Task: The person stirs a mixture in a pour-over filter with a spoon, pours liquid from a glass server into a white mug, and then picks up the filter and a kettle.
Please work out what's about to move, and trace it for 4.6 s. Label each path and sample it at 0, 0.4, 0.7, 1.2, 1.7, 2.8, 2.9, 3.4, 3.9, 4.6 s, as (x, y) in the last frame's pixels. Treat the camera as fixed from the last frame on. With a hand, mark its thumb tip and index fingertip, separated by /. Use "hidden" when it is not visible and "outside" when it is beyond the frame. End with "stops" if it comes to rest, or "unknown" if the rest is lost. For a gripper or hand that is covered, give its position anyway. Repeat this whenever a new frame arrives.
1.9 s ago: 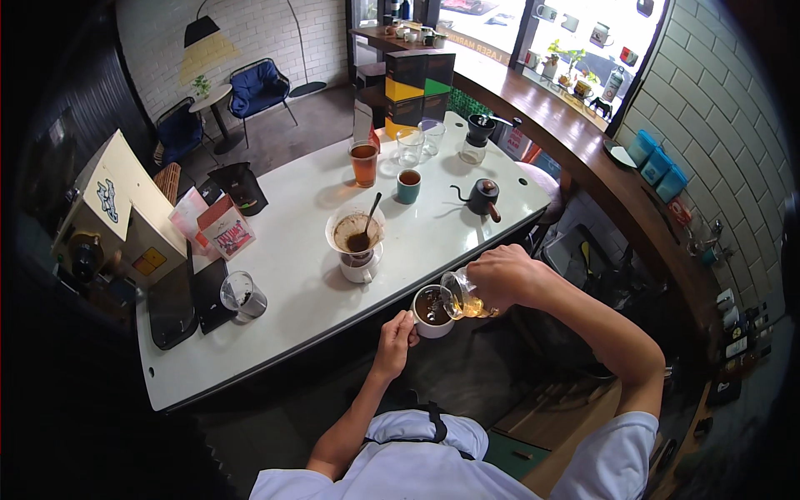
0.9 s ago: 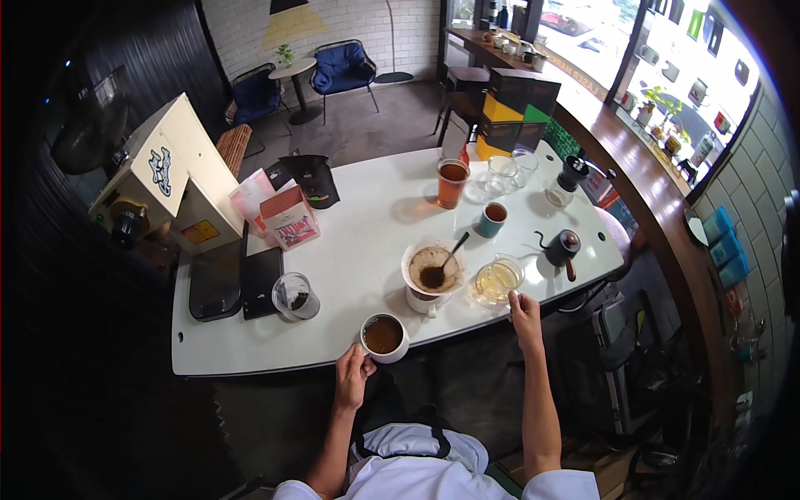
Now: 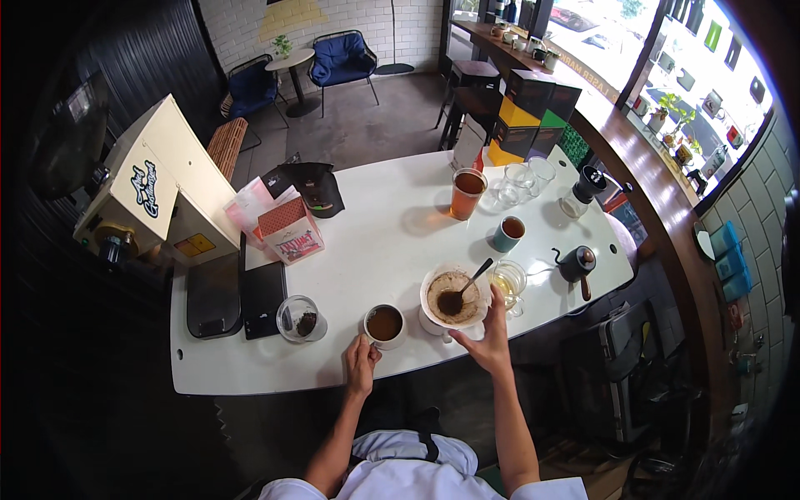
pour-over dripper with paper filter and spoon: (455, 296) (453, 291) (485, 283) (529, 260) stops
left hand: (362, 335)/(371, 350) (361, 331)/(370, 347) (362, 330)/(371, 345) (362, 331)/(371, 345) (361, 330)/(369, 344) (368, 329)/(369, 340) (368, 329)/(369, 337) (370, 338)/(359, 323) (459, 466)/(463, 458) outside
right hand: (451, 331)/(494, 284) (431, 314)/(460, 280) (454, 305)/(485, 270) (505, 275)/(531, 255) (500, 275)/(525, 255) (519, 318)/(557, 304) (518, 331)/(554, 318) (520, 387)/(536, 382) outside outside

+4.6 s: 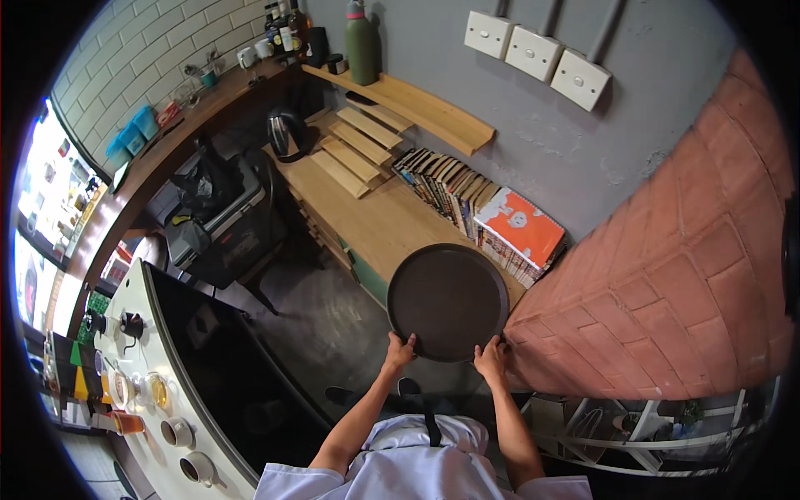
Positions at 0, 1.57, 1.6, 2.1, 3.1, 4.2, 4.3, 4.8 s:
round dark serving tray: (448, 302) (325, 286) (331, 284) (400, 271) (419, 255) stops
left hand: (414, 335)/(400, 331) (280, 314)/(284, 312) (287, 307)/(292, 305) (348, 277)/(345, 275) (308, 246)/(313, 248) (265, 169)/(276, 171) (266, 164)/(276, 166) (274, 158)/(280, 157)
right hand: (475, 346)/(494, 339) (384, 247)/(388, 251) (392, 248)/(399, 251) (459, 265)/(469, 268) (322, 159)/(326, 152) (311, 119)/(314, 135) stops

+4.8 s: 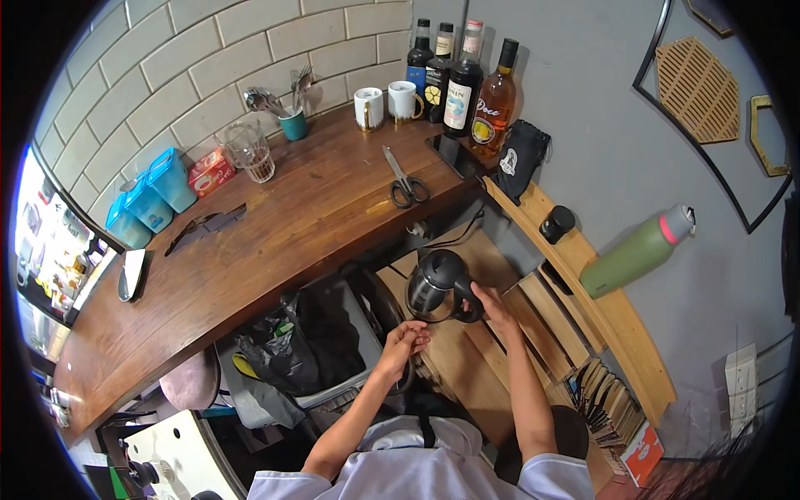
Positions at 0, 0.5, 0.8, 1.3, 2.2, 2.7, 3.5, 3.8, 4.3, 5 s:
left hand: (417, 328)/(424, 327) (387, 328)/(395, 326) (386, 330)/(394, 327) (405, 333)/(413, 331) (408, 340)/(418, 337) (397, 341)/(407, 338) unknown
right hand: (475, 282)/(466, 301) (482, 292)/(470, 306) (482, 288)/(473, 300) (440, 260)/(469, 254) (445, 262)/(471, 275) (453, 297)/(465, 253) (471, 303)/(451, 262) (470, 305)/(451, 263) (468, 306)/(452, 262) (464, 301)/(461, 261)

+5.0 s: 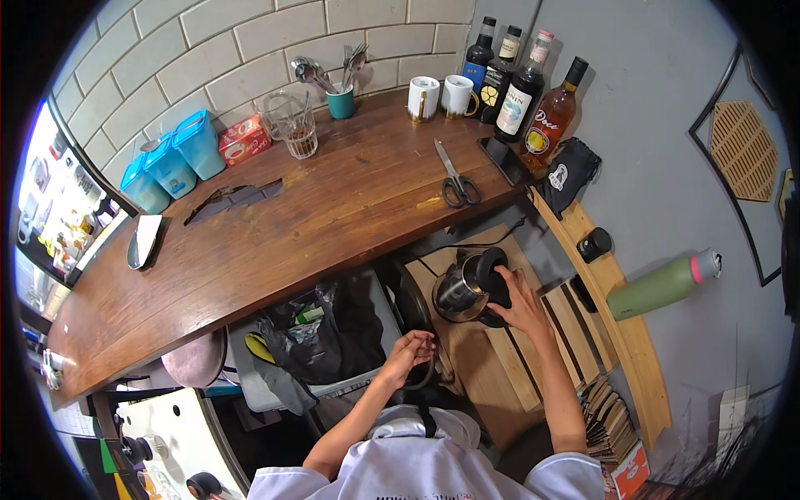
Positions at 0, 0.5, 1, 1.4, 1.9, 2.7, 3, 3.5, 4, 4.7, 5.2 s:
steel and black electric kettle: (469, 287) (468, 289) (469, 289) (470, 289) (469, 287) (469, 287) (469, 289) (469, 288) (468, 288) (462, 287) (463, 358)
left hand: (422, 339)/(431, 337) (425, 336)/(433, 336) (427, 339)/(436, 338) (427, 342)/(435, 342) (430, 345)/(438, 345) (426, 345)/(433, 345) (425, 346)/(433, 345) (429, 346)/(436, 345) (431, 347)/(439, 346) (419, 374)/(426, 372) (355, 481)/(364, 481)
right hand: (494, 305)/(499, 266) (500, 310)/(510, 271) (503, 313)/(517, 275) (504, 312)/(516, 272) (499, 305)/(496, 263) (506, 309)/(486, 265) (503, 308)/(485, 266) (494, 308)/(507, 266) (488, 309)/(499, 302) (491, 304)/(506, 294) (372, 394)/(375, 366)

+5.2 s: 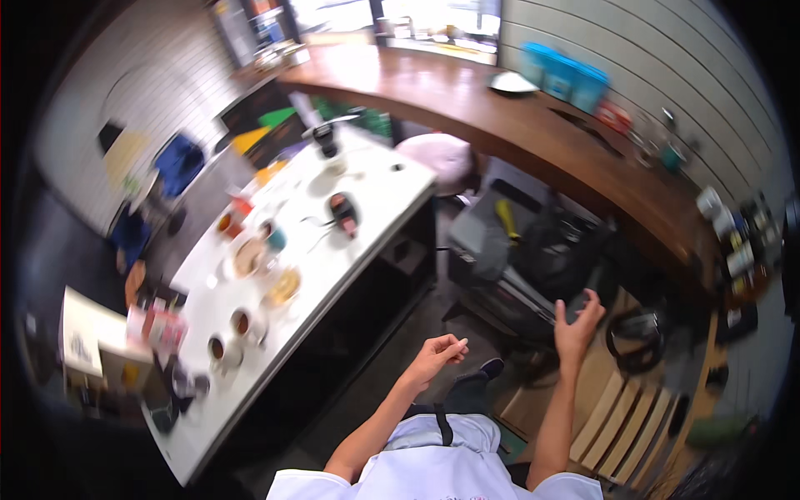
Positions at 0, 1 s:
left hand: (462, 344)/(463, 353) (281, 345)/(272, 348)
right hand: (562, 306)/(590, 290) (313, 303)/(316, 294)

